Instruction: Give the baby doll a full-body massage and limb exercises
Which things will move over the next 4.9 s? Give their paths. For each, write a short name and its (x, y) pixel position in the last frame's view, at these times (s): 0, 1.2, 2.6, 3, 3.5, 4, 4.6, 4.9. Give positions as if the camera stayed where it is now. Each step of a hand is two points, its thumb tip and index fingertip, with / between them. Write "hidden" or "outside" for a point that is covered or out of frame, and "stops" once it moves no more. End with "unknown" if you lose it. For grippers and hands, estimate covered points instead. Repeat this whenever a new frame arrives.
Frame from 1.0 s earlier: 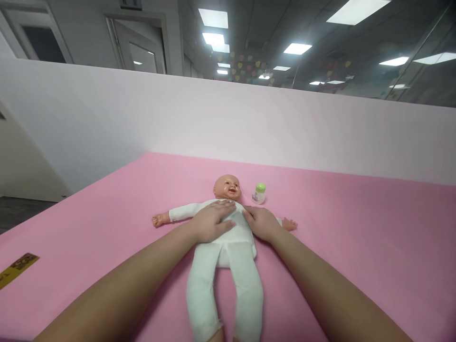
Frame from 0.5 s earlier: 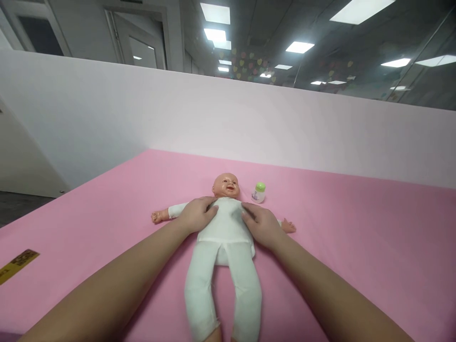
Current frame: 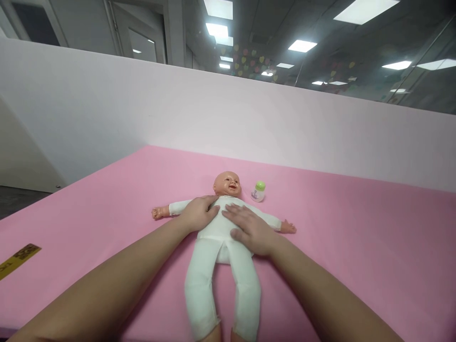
left hand: (219, 206)/(223, 198) (230, 232)/(241, 222) (217, 206)/(219, 198) (226, 238)/(239, 222) (236, 230)/(239, 209) (216, 204)/(216, 197) stops
right hand: (227, 233)/(222, 213) (243, 213)/(239, 203) unknown

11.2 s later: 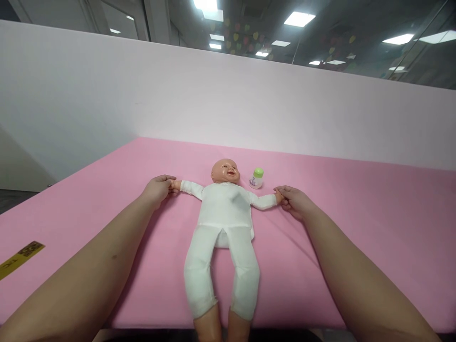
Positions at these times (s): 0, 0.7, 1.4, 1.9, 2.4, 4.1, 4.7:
left hand: (174, 185)/(176, 179) (176, 178)/(176, 180) (179, 180)/(177, 179) (176, 183)/(177, 179) (180, 182)/(181, 181) (189, 185)/(186, 183) (207, 194)/(211, 184)

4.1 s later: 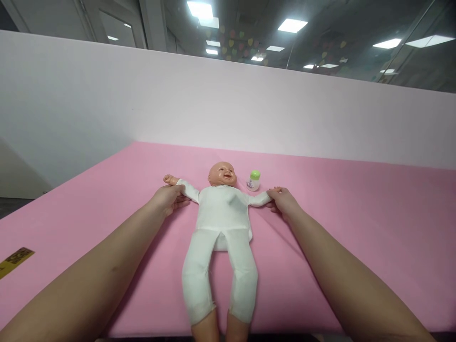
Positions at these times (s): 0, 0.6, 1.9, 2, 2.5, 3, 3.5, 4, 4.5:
left hand: (188, 189)/(185, 186) (205, 197)/(209, 187) (196, 185)/(191, 179) (202, 189)/(200, 180) (212, 202)/(220, 191) (187, 184)/(185, 183) (196, 185)/(194, 181) (211, 201)/(216, 188) (189, 185)/(186, 183)

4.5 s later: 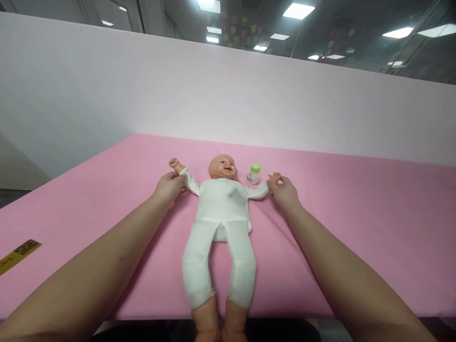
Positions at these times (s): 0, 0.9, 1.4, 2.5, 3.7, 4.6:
left hand: (189, 177)/(185, 176) (210, 194)/(219, 187) (198, 180)/(198, 179) (208, 194)/(218, 185) (187, 174)/(185, 173) (209, 189)/(210, 183)
right hand: (269, 181)/(274, 178) (238, 205)/(232, 202) (261, 187)/(267, 173) (241, 205)/(234, 200) (269, 182)/(279, 173) (248, 195)/(246, 185)

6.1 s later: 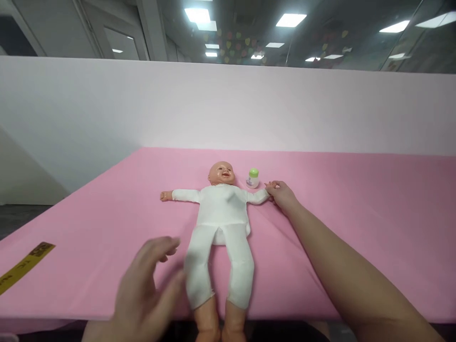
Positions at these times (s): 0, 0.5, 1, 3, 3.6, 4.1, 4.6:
left hand: (184, 272)/(178, 235) outside/(189, 293) (144, 312)/(133, 271) unknown
right hand: (267, 190)/(272, 184) (268, 192)/(274, 185) (270, 189)/(282, 179) (269, 183)/(278, 173) (243, 205)/(232, 199) (267, 185)/(272, 175) (269, 189)/(277, 181)

